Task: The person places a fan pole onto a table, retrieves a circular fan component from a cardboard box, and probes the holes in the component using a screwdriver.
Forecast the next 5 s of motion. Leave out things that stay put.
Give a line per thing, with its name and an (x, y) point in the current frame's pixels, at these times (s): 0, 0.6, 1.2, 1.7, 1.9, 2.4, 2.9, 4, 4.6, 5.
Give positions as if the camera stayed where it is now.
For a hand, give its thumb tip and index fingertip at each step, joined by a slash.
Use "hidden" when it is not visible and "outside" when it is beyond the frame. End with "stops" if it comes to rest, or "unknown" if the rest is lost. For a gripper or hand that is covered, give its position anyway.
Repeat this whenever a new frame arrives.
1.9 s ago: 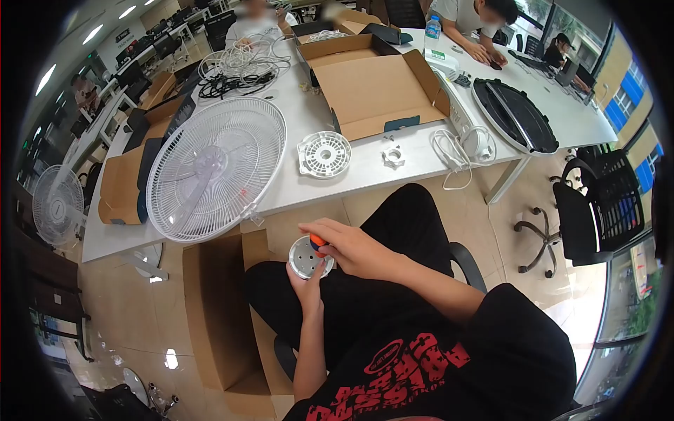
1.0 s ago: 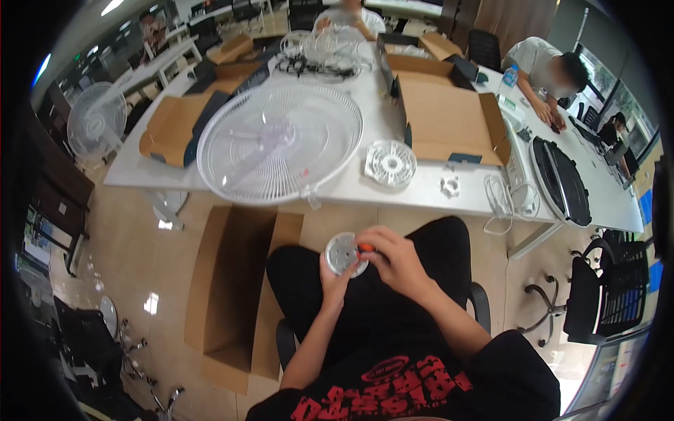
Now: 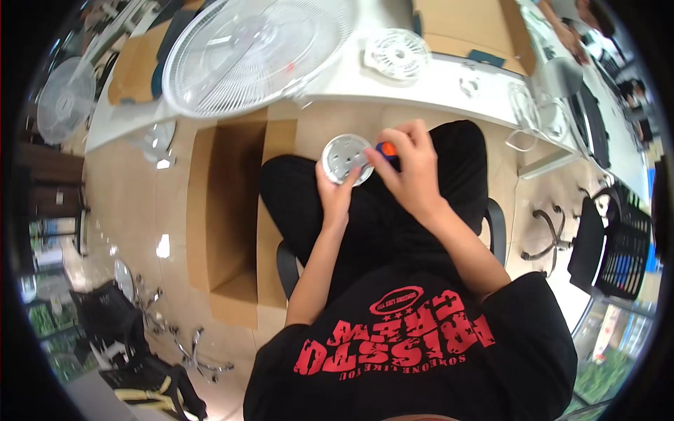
orange and blue screwdriver: (380, 154) (379, 145) (371, 152) (364, 165) (360, 165) (363, 167) (580, 411) hidden hidden outside
right hand: (372, 152)/(382, 133) (374, 152)/(376, 136) (372, 161)/(372, 137) (378, 167)/(363, 145) (371, 157)/(363, 148) (383, 156)/(375, 141) unknown

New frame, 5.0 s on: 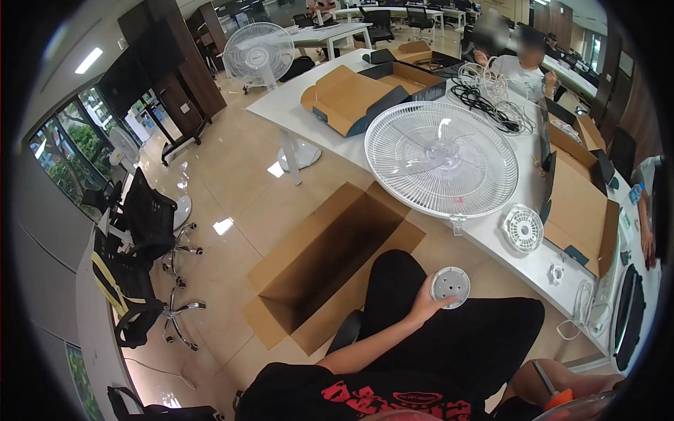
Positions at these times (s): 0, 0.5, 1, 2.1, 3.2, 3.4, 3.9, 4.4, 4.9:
orange and blue screwdriver: (557, 398) (559, 391) (566, 382) hidden (602, 290) (588, 290) (588, 277) (583, 274) (585, 280)

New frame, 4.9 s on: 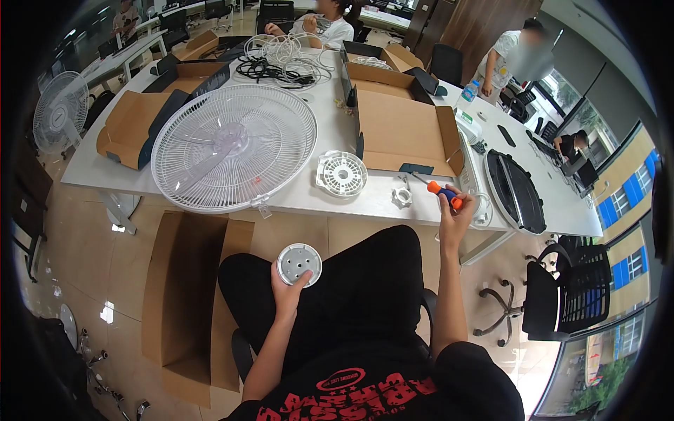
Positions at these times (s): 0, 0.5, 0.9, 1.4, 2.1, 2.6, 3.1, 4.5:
right hand: (443, 195)/(456, 195) (441, 191)/(453, 193) (443, 196)/(454, 197) (448, 198)/(461, 200) (452, 198)/(463, 199) (455, 198)/(466, 199) (457, 193)/(468, 195) (453, 186)/(466, 184)

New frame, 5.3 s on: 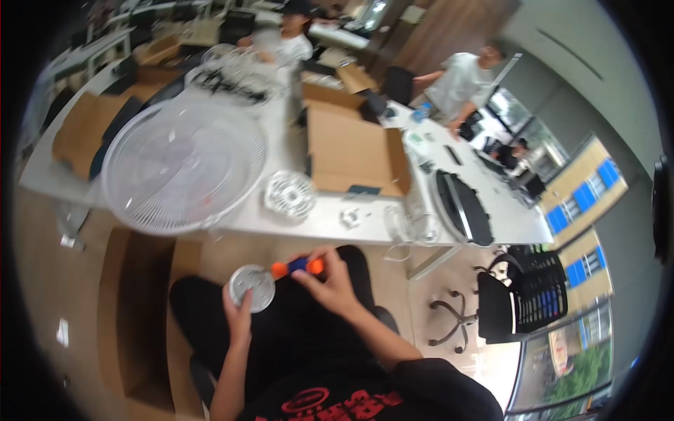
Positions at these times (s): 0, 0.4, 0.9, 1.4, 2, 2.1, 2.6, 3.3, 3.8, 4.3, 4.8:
round white fan component: (252, 288) (257, 295) (269, 299) (270, 300) (267, 298) (267, 298) (271, 302) (262, 299) stops
orange and blue screwdriver: (288, 267) (294, 266) (300, 267) (308, 264) (311, 262) (311, 268) (303, 271) (286, 278) (278, 280) (276, 283) (276, 288)
left hand: (249, 291)/(239, 280) (254, 297)/(241, 281) (264, 300)/(257, 285) (259, 296)/(258, 285) (257, 300)/(254, 285) (258, 300)/(255, 283) (261, 299)/(261, 287) (253, 295)/(256, 285) stops
right hand: (296, 272)/(311, 261) (302, 272)/(317, 259) (309, 273)/(324, 261) (314, 270)/(330, 258) (321, 270)/(336, 256) (321, 272)/(335, 258) (314, 274)/(318, 262) (298, 277)/(302, 267) (289, 283)/(293, 271) (287, 288)/(290, 277) (287, 294)/(289, 283)

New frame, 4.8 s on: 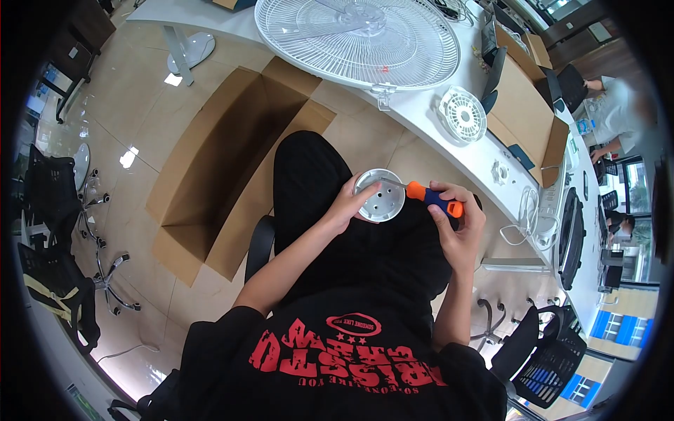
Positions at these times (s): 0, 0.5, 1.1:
orange and blue screwdriver: (423, 194) (422, 195) (402, 184)
right hand: (430, 207)/(441, 197) (427, 209)/(439, 198) (400, 193)/(407, 166)

